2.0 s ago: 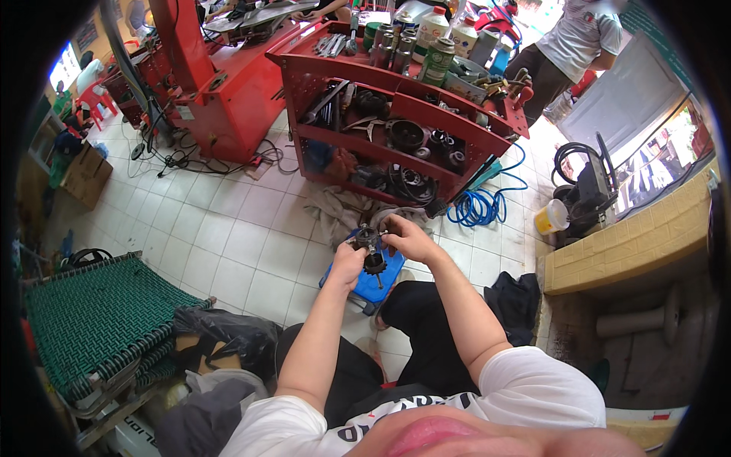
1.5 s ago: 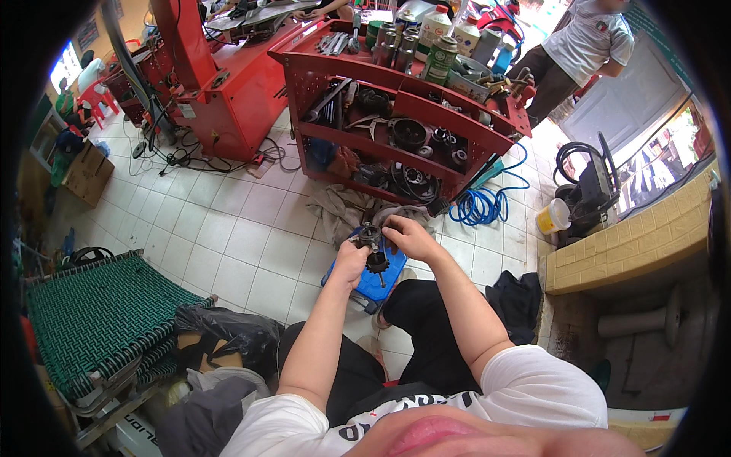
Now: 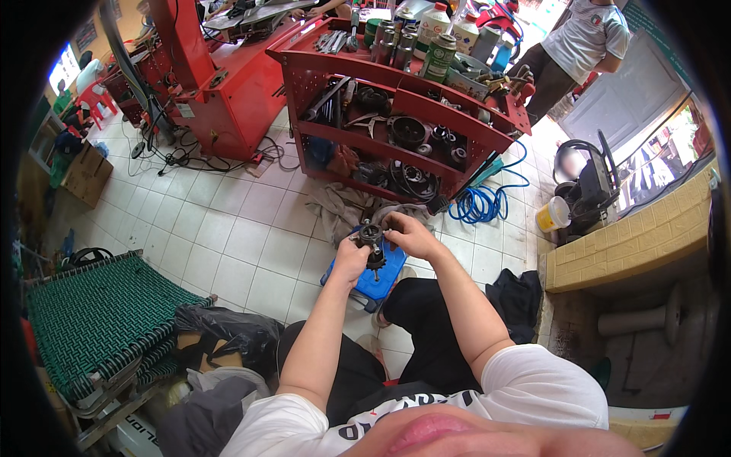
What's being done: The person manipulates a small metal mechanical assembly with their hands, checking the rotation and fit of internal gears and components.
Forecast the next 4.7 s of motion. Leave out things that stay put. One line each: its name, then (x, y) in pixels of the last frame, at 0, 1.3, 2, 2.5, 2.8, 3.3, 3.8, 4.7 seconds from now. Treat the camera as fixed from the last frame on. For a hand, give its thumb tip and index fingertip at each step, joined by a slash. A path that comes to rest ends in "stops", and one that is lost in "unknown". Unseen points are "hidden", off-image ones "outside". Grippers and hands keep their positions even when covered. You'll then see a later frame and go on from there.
metal bearing puller assembly: (372, 246) (373, 247) (385, 260) (385, 259) (383, 250) (372, 246) stops
left hand: (373, 247)/(378, 236) (371, 246)/(378, 237) (387, 259)/(396, 252) (380, 247)/(389, 242) (369, 237)/(389, 233) (371, 226)/(381, 232) (357, 223)/(375, 226) (367, 226)/(373, 230)
right hand: (385, 230)/(383, 229) (385, 233)/(383, 229) (386, 227)/(392, 245) (385, 223)/(383, 241) (389, 213)/(385, 233) (387, 213)/(387, 218) (381, 219)/(386, 213) (383, 222)/(387, 225)

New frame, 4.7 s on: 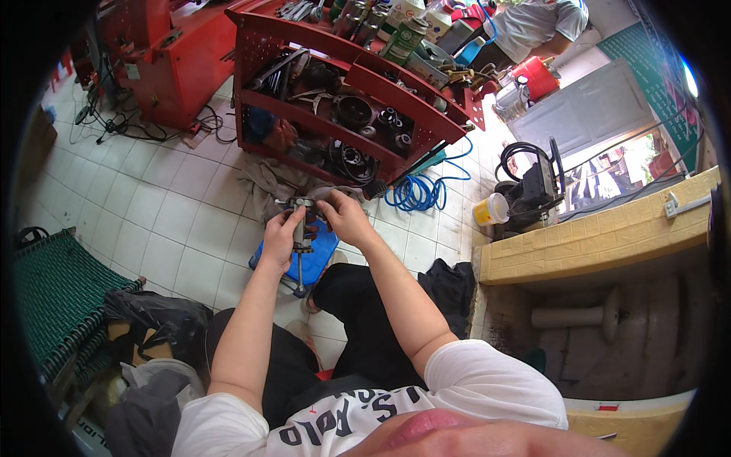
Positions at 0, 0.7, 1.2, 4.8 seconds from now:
metal bearing puller assembly: (303, 226) (304, 227) (315, 220) outside
left hand: (302, 207)/(307, 211) (305, 208)/(310, 214) (314, 228)/(300, 226) unknown

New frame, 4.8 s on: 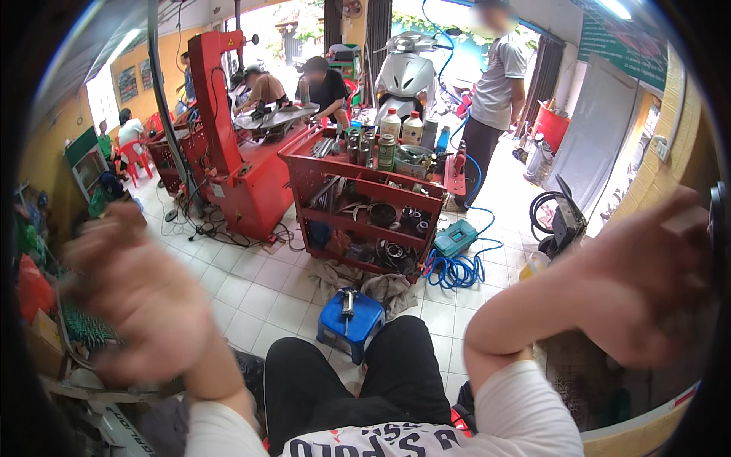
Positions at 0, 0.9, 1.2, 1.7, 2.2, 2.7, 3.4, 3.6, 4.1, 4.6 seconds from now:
metal bearing puller assembly: (347, 306) (338, 300) (330, 306) (337, 254) (341, 264) stops
left hand: (94, 364)/(59, 278) (354, 313)/(337, 309) (342, 303)/(342, 308) (345, 271)/(334, 264) (316, 260)/(315, 259) (327, 266)/(326, 261) (328, 264)/(327, 261) (326, 266)/(326, 271) stops

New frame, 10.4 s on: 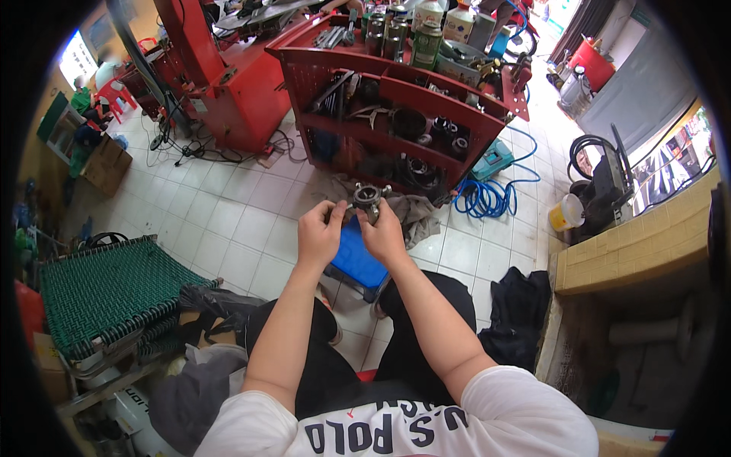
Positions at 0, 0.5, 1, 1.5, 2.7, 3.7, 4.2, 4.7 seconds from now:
metal bearing puller assembly: (367, 199) (368, 199) (356, 214) (355, 218) (360, 213) stops
right hand: (359, 213)/(370, 205) (360, 212)/(368, 201) (351, 231)/(349, 216) (352, 227)/(350, 220) (358, 225)/(362, 230) (358, 227)/(356, 214) stops

